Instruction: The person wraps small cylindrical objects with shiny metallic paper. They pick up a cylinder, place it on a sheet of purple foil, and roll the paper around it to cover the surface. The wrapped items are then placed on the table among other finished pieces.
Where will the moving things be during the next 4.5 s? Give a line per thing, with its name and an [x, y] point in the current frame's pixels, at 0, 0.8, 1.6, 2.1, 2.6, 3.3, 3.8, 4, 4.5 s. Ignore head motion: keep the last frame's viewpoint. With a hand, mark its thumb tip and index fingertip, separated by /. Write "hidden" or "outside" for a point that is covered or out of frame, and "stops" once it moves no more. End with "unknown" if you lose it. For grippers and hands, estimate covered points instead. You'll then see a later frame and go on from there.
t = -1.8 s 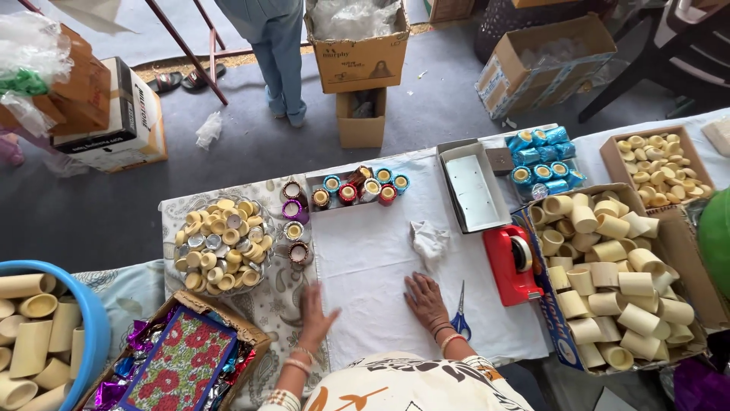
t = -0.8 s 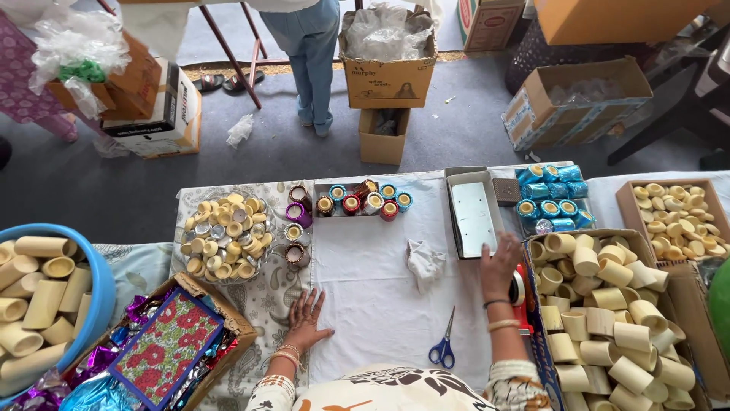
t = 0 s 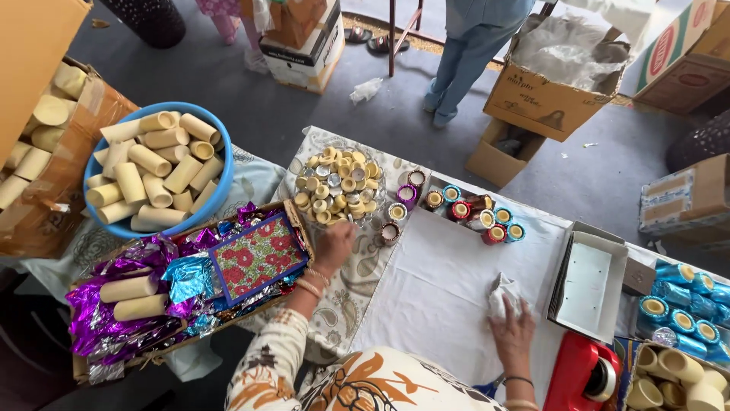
white wiping cloth: [504, 299] [488, 322] [486, 313] [410, 240] [472, 279] [459, 268] [444, 290] [444, 284] [448, 294]
bamboo cylinder: [163, 215] [161, 207] [152, 201] [399, 236] [465, 262] [430, 280] [432, 269] stops
left hand: [355, 228]/[355, 228] [173, 203]/[135, 202] [140, 194]/[132, 187] [398, 239]/[405, 230] [473, 279]/[466, 242] [439, 294]/[449, 280] [428, 272]/[441, 255] [428, 282]/[439, 263] [432, 268]/[440, 258]
right hand: [491, 318]/[504, 296] [488, 327]/[495, 313] [489, 317]/[495, 314] [417, 262]/[414, 245] [486, 272]/[470, 260] [452, 286]/[450, 273] [450, 276]/[443, 266] [444, 293]/[441, 278] [460, 282]/[452, 272]

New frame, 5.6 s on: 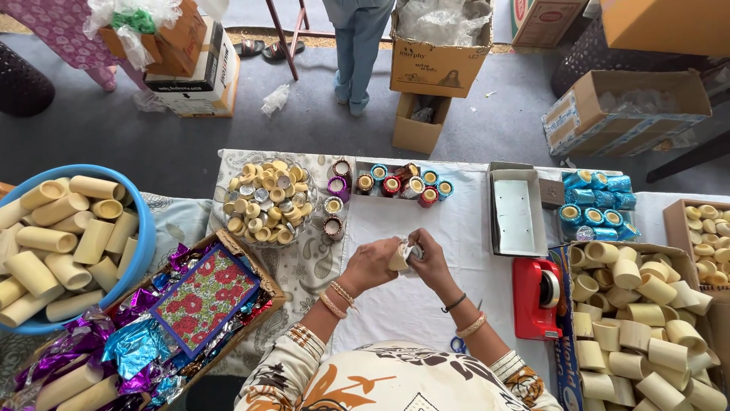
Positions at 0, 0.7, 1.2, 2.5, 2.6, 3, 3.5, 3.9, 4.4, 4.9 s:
white wiping cloth: [411, 250] [404, 236] [410, 290] [449, 259] [450, 258] [447, 255] [456, 256] stops
bamboo cylinder: [396, 257] [396, 247] [407, 243] [405, 249] stops
left hand: [399, 269]/[399, 246] [390, 238]/[401, 227] [422, 251]/[404, 226] [199, 294]/[196, 288] [157, 320]/[154, 313] [58, 404]/[44, 402] [79, 338]/[69, 331] [68, 344]/[62, 338] [13, 392]/[13, 384] outside
right hand: [406, 258]/[409, 248] [404, 254]/[402, 229] [415, 266]/[410, 274] [443, 268]/[450, 246] [444, 266]/[455, 249] [440, 263]/[442, 254] [413, 278]/[409, 272] [417, 280]/[413, 274] stops

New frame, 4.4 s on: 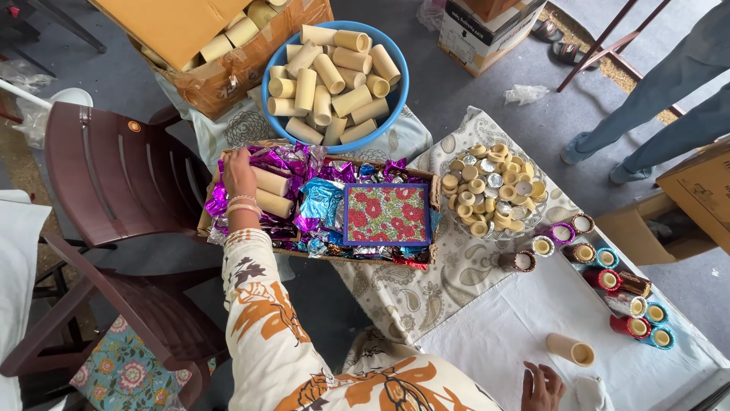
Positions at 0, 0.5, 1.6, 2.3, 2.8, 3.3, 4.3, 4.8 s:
purple foil sheet with silver back: hidden hidden hidden hidden hidden hidden [296, 184] [333, 179]
left hand: [244, 161]/[247, 156] [249, 142]/[250, 136] [353, 258]/[343, 255] [289, 241]/[291, 231] [259, 193]/[249, 172] [258, 150]/[244, 119] [309, 187]/[304, 180] [275, 162]/[283, 168]
right hand: [527, 372]/[527, 362] [527, 374]/[526, 364] [518, 362]/[516, 354] [511, 370]/[508, 362] [510, 372]/[508, 365] [515, 364]/[512, 358] [312, 198]/[309, 180] [370, 187]/[369, 180]

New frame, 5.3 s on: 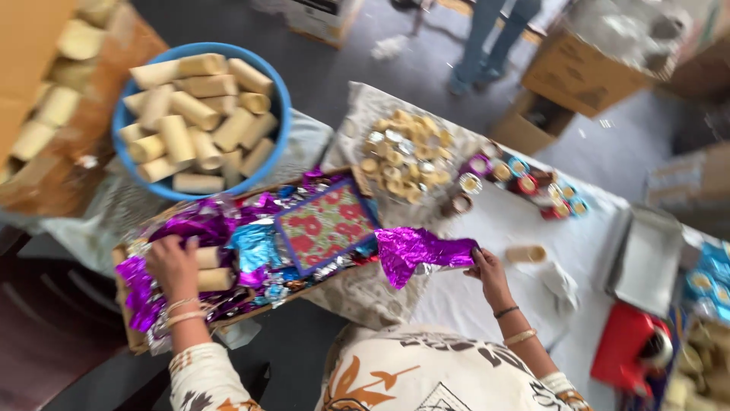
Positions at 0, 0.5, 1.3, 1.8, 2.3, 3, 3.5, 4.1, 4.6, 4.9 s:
bamboo cylinder: [525, 255] [525, 255] [525, 255] [525, 255] [525, 255] [525, 255] [525, 255] [539, 259] [582, 286] [585, 289]
purple foil sheet with silver back: [422, 252] [481, 271] [484, 275] [486, 280] [483, 279] [481, 281] [480, 282] [487, 278] [501, 271] [500, 268]
left hand: [196, 241]/[177, 243] [419, 271]/[425, 266] [449, 283]/[452, 282] [472, 288]/[468, 282] [467, 297]/[474, 256] [459, 294]/[459, 249] [454, 292]/[454, 248] [461, 265]/[468, 236] [468, 255]/[462, 251] [461, 264]/[471, 259]
right hand: [474, 249]/[467, 254] [524, 292]/[521, 293] [492, 310]/[514, 281] [500, 295]/[516, 280] [499, 297]/[524, 274] [485, 281]/[505, 257] [508, 300]/[528, 277] [523, 265]/[541, 254] [554, 288]/[572, 289] [552, 285]/[576, 280]

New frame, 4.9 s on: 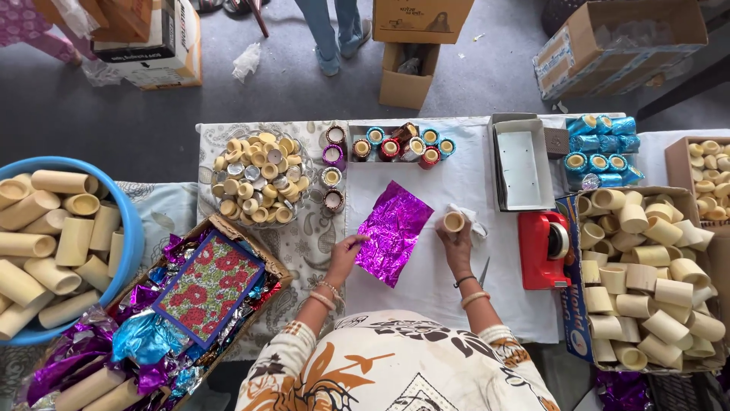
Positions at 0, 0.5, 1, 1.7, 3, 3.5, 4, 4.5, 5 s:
bamboo cylinder: [453, 224] [450, 219] [450, 219] [450, 219] [450, 219] [450, 219] [393, 234] stops
purple foil sheet with silver back: [392, 233] [393, 228] [391, 239] [393, 234] [392, 230] [392, 230] [392, 230] [393, 228] [391, 216]
left hand: [361, 245]/[367, 236] [368, 257]/[375, 242] [355, 242]/[365, 228] [373, 230]/[366, 219] [385, 244]/[372, 209] [375, 248]/[371, 217] [374, 250]/[371, 216] [383, 273]/[380, 249] [383, 257]/[381, 253]
right hand: [437, 228]/[456, 213] [417, 255]/[421, 235] [407, 256]/[411, 238] [410, 215]/[417, 201] [402, 224]/[400, 206] [435, 228]/[452, 210] [403, 247]/[391, 225] [399, 239]/[392, 216] [403, 237]/[399, 224]

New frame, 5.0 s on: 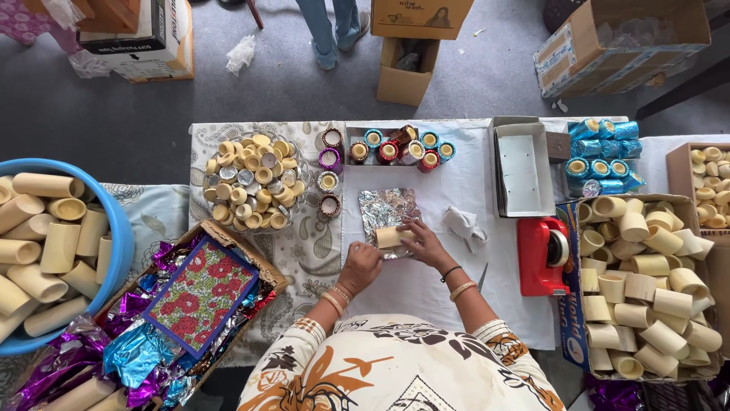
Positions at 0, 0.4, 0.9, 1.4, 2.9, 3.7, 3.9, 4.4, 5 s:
purple foil sheet with silver back: [390, 223] [391, 219] [390, 217] [392, 218] [392, 217] [392, 218] [399, 229] stops
left hand: [381, 261]/[380, 257] [379, 228]/[378, 221] [384, 242]/[389, 230] [384, 246]/[397, 232] [391, 247]/[393, 228] [392, 247]/[394, 230] [392, 244]/[390, 233] [392, 243]/[389, 239] [383, 239]/[377, 213]
right hand: [402, 241]/[398, 228] [404, 238]/[401, 226] [405, 226]/[408, 222] [424, 222]/[423, 217] [404, 245]/[402, 227] [399, 200]/[398, 186] [409, 218]/[405, 213] [410, 249]/[407, 243] [415, 245]/[411, 242]

